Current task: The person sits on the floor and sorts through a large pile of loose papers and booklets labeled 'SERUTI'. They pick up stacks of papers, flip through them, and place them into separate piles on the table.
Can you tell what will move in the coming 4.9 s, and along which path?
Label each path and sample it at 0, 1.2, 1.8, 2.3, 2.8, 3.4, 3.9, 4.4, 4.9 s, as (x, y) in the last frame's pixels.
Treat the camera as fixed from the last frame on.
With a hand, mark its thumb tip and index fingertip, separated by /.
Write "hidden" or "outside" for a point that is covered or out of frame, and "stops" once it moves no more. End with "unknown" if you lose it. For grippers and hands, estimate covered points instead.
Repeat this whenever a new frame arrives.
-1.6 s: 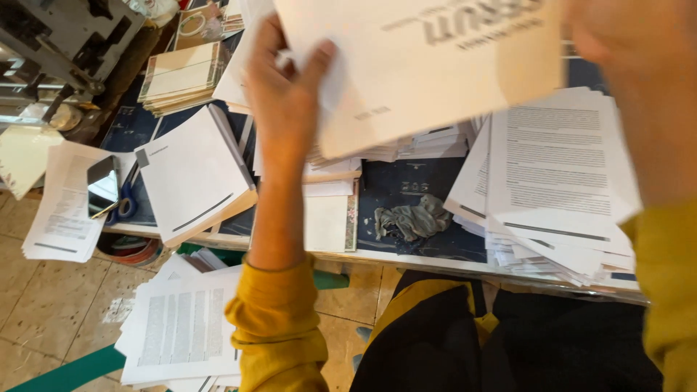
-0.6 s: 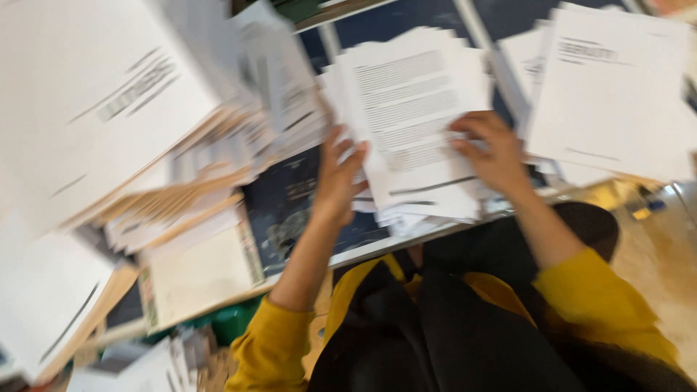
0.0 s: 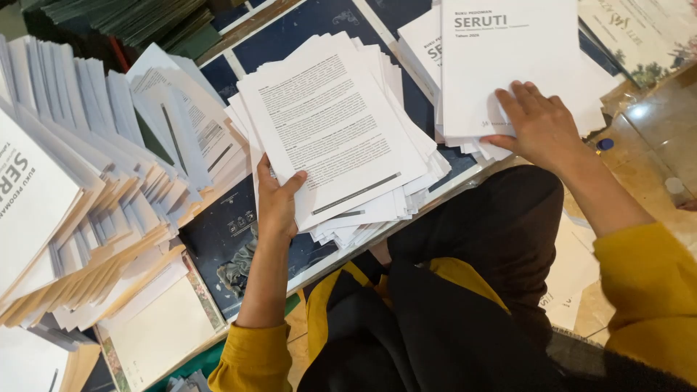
white SERUTI booklet: (510, 63) (312, 97) (281, 233) (8, 162) outside outside stops
sheaf of printed text pages: hidden hidden hidden (289, 163) (289, 163) (289, 163) (310, 154) (318, 146) (324, 136)
left hand: (303, 173)/(272, 153) (267, 176)/(233, 138) (152, 186)/(120, 198) outside outside outside (249, 183)/(228, 164) (264, 156)/(241, 150) (284, 173)/(278, 153)
right hand: (490, 139)/(500, 94) (366, 121)/(369, 56) unknown

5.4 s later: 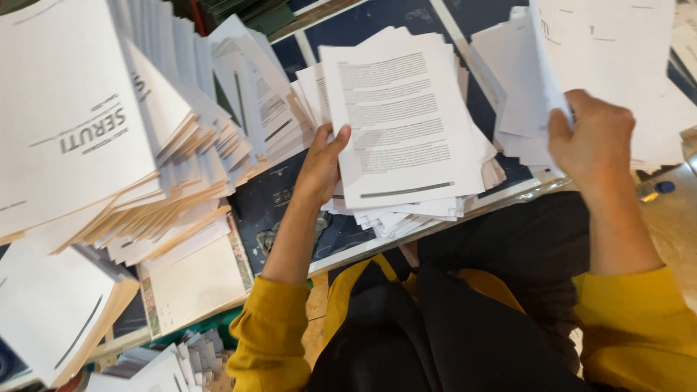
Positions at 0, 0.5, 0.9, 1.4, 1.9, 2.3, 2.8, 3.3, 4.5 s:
white SERUTI booklet: (599, 65) (425, 89) (414, 70) (387, 111) (109, 87) (77, 122) (75, 131) stops
white SERUTI booklet: hidden (524, 117) (524, 117) (524, 117) (524, 117) (524, 117) (524, 117) (524, 117) (377, 135)
sheaf of printed text pages: hidden hidden (358, 199) (358, 199) (358, 199) (358, 199) (355, 138) (381, 125) hidden
left hand: (344, 125)/(339, 122) (360, 143)/(348, 115) (318, 114)/(293, 81) (305, 107)/(307, 98) outside outside (307, 162)/(306, 143) (347, 148)/(323, 128) (345, 133)/(330, 121)
right hand: (551, 114)/(563, 121) (437, 113)/(474, 62) (450, 84)/(478, 1) unknown

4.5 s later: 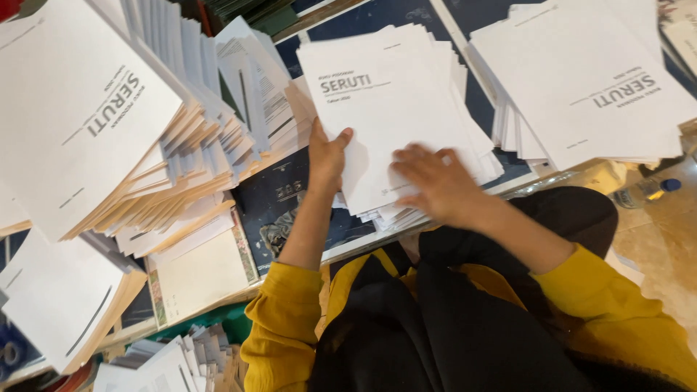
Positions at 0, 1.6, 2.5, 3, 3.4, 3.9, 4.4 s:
white SERUTI booklet: (381, 120) (137, 82) (81, 100) stops
white SERUTI booklet: (588, 78) (588, 78) (588, 78) (588, 78) (591, 73) (572, 74) (464, 131)
sheaf of printed text pages: hidden (379, 129) (379, 129) (387, 124) (388, 135) (388, 138) (364, 150)
left hand: (350, 123)/(336, 112) outside (223, 179)/(197, 149) (374, 118)/(322, 90) (357, 133)/(331, 115) (345, 134)/(331, 126) (317, 110)/(337, 106)
right hand: (399, 190)/(398, 150) (188, 34)/outside (431, 114)/(431, 92) (455, 159)/(465, 136) (594, 71)/(659, 22) (619, 61)/(657, 21) (423, 89)/(406, 101)

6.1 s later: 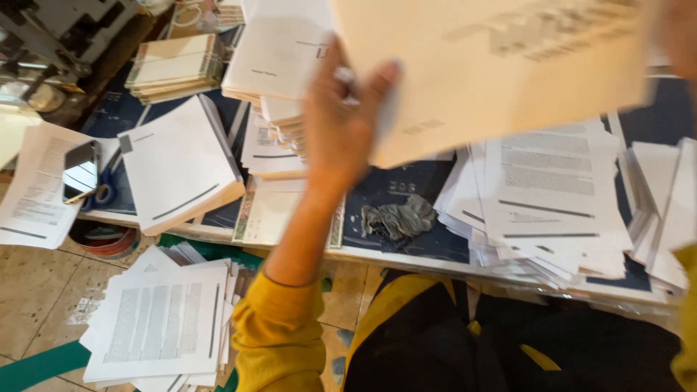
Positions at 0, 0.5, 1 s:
white SERUTI booklet: (501, 65) (318, 23) (331, 49)
left hand: (395, 65)/(383, 45) (262, 50)/(241, 51) (268, 46)/(221, 24)

